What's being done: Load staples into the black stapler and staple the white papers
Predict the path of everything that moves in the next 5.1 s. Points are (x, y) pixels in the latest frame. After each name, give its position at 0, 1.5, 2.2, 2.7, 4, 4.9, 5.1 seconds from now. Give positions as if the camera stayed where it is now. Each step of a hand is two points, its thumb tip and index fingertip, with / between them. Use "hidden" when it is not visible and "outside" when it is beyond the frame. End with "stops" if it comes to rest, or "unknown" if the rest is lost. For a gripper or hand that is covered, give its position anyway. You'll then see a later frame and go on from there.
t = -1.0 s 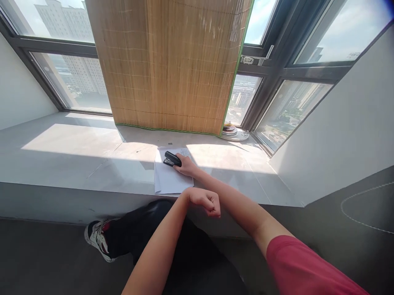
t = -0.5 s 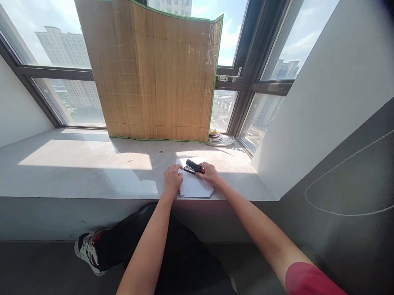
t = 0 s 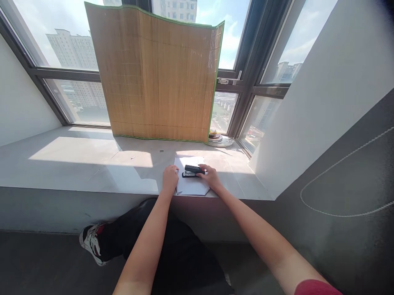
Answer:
black stapler: (193, 171) (180, 172) (192, 170) (183, 168) (191, 171) stops
left hand: (174, 174)/(180, 171) (155, 166)/(167, 159) (153, 166)/(159, 159) (154, 162)/(164, 157) (164, 152)/(165, 149) (171, 160)/(174, 162) (169, 161)/(169, 164)
right hand: (197, 173)/(197, 167) (184, 175)/(177, 175) (190, 172)/(191, 168) (175, 171)/(175, 168) (210, 164)/(210, 166) (207, 166)/(206, 166) (205, 160)/(202, 163)

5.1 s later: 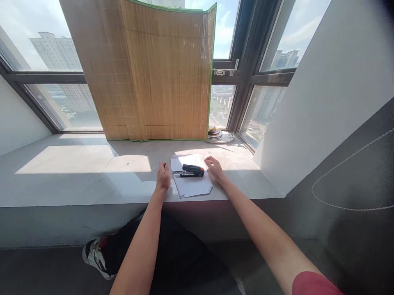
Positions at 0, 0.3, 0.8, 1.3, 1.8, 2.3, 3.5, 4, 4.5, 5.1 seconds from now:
black stapler: (192, 171) (191, 169) (191, 169) (191, 169) (193, 169) (193, 168) (193, 169) (195, 172) (195, 171) (213, 161)
left hand: (168, 164)/(169, 167) (174, 165)/(175, 165) (183, 171)/(181, 171) (182, 172)/(181, 171) (179, 170)/(181, 170) (179, 169)/(181, 167) (180, 172)/(181, 172) (186, 175)/(185, 171) (186, 174)/(183, 168) (171, 173)/(176, 170)
right hand: (206, 159)/(204, 162) (191, 171)/(189, 166) (192, 171)/(189, 166) (193, 171)/(189, 166) (195, 169)/(192, 164) (195, 169)/(192, 164) (196, 169)/(193, 164) (196, 171)/(193, 166) (195, 171)/(192, 167) (214, 160)/(213, 157)

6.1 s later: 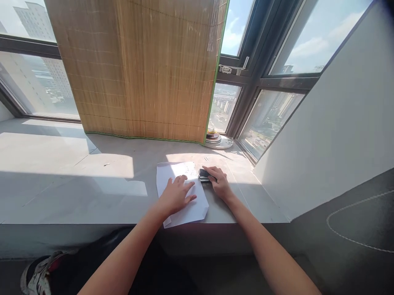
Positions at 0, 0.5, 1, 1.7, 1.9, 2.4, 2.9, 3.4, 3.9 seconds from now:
black stapler: (206, 176) (206, 176) (204, 176) (203, 177) (204, 178) (210, 173) (211, 170) (187, 177) (212, 175)
stack of white papers: (182, 193) (181, 196) (181, 196) (182, 195) (182, 195) (181, 193) (182, 195) (186, 195) (212, 191)
right hand: (210, 176)/(202, 167) (209, 175)/(201, 169) (208, 175)/(199, 171) (209, 179)/(197, 172) (209, 181)/(195, 173) (216, 174)/(208, 165) (214, 171)/(212, 162) (190, 180)/(186, 175) (209, 178)/(210, 169)

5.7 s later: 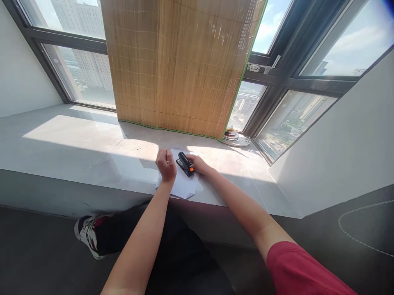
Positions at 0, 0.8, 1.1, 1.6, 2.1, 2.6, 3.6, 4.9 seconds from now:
black stapler: (185, 164) (207, 168) (205, 171) (206, 171) (206, 171) (204, 171) (201, 171) (204, 173)
stack of white papers: (180, 176) (204, 182) stops
left hand: (167, 152)/(172, 158) (188, 168)/(190, 162) (185, 167)/(188, 163) (180, 155)/(186, 155) (175, 155)/(183, 155) (176, 155)/(184, 156) (186, 161)/(188, 157) (204, 163)/(198, 165)
right hand: (185, 164)/(182, 162) (207, 173)/(207, 166) (208, 174)/(207, 167) (221, 164)/(216, 172) (221, 166)/(226, 176) (208, 170)/(208, 165) (209, 177)/(202, 176) (206, 169)/(202, 171)

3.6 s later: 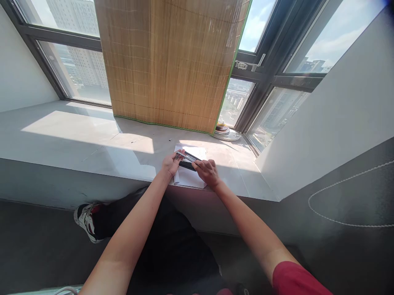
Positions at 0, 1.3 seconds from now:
left hand: (177, 152)/(179, 148) (191, 152)/(187, 155)
right hand: (197, 166)/(191, 165) (193, 158)/(190, 160)

